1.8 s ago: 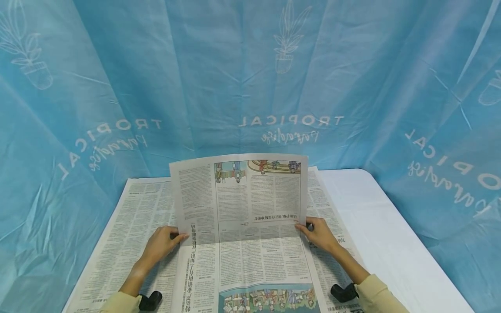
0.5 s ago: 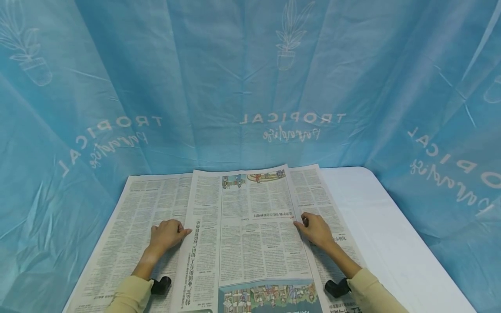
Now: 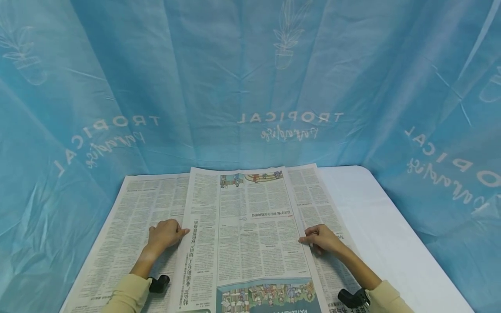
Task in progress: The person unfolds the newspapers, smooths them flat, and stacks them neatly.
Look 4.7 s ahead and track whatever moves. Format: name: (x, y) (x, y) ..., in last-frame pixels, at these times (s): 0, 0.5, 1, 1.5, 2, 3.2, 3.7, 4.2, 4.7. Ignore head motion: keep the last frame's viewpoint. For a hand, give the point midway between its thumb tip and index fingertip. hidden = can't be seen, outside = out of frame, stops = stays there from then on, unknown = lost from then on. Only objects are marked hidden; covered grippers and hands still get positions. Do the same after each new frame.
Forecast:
left hand: (184, 236) (185, 230) (228, 227) (256, 213) (280, 205) (290, 211) (287, 213) (284, 213) (280, 207)
right hand: (301, 237) (305, 245) (306, 246) (310, 245) (307, 245) (304, 245) (302, 240) (303, 232) (303, 230)

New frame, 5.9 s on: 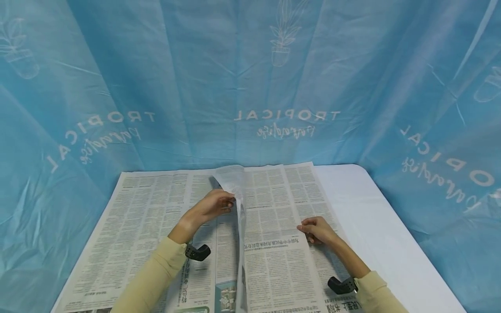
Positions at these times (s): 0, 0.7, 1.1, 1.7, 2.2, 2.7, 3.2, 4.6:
newspaper sheet with colorful illustrations: (243, 237) (246, 237) (246, 237) (245, 236) (243, 236) (238, 237) (230, 238) (217, 238)
left hand: (231, 200) (217, 202) (209, 201) (202, 219) (190, 228) (184, 231) (174, 232) (140, 237)
right hand: (299, 227) (302, 226) (303, 226) (302, 229) (302, 228) (303, 228) (306, 227) (318, 225)

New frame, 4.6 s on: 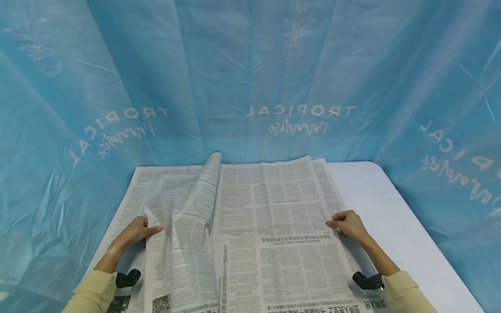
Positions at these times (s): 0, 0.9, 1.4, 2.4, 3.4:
left hand: (154, 230) (144, 223) (135, 230) (117, 226) (114, 225)
right hand: (330, 223) (330, 224) (335, 223) (353, 221) (352, 221)

